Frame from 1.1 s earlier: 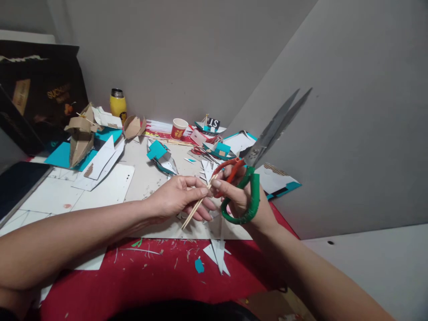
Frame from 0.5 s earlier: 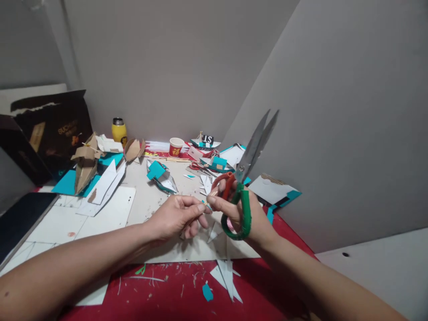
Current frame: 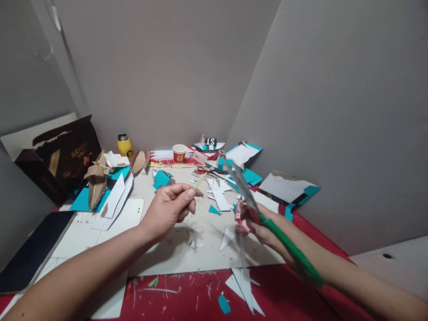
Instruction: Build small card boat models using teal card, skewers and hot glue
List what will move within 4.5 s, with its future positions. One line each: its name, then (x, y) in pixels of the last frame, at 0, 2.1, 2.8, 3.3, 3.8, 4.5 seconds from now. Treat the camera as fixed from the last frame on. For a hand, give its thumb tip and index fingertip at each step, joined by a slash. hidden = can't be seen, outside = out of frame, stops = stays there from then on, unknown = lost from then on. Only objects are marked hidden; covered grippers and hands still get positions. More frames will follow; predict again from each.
large scissors with red and green handles: (253, 207) hidden (253, 230) (313, 230) hidden hidden
bunch of short wooden skewers: (198, 185) hidden hidden (197, 256) (200, 263) (196, 275)
left hand: (198, 188)/(203, 195) (228, 213)/(229, 223) (226, 218)/(223, 223) (214, 236)/(215, 246) (210, 241)/(204, 246) (213, 256)/(203, 255)

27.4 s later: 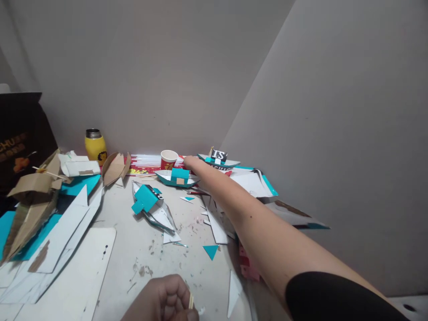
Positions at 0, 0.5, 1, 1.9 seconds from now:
bunch of short wooden skewers: hidden (191, 304) (190, 307) outside
right hand: (181, 168)/(183, 165) (184, 167)/(186, 163) (184, 145)/(183, 141) (197, 311)/(184, 275)

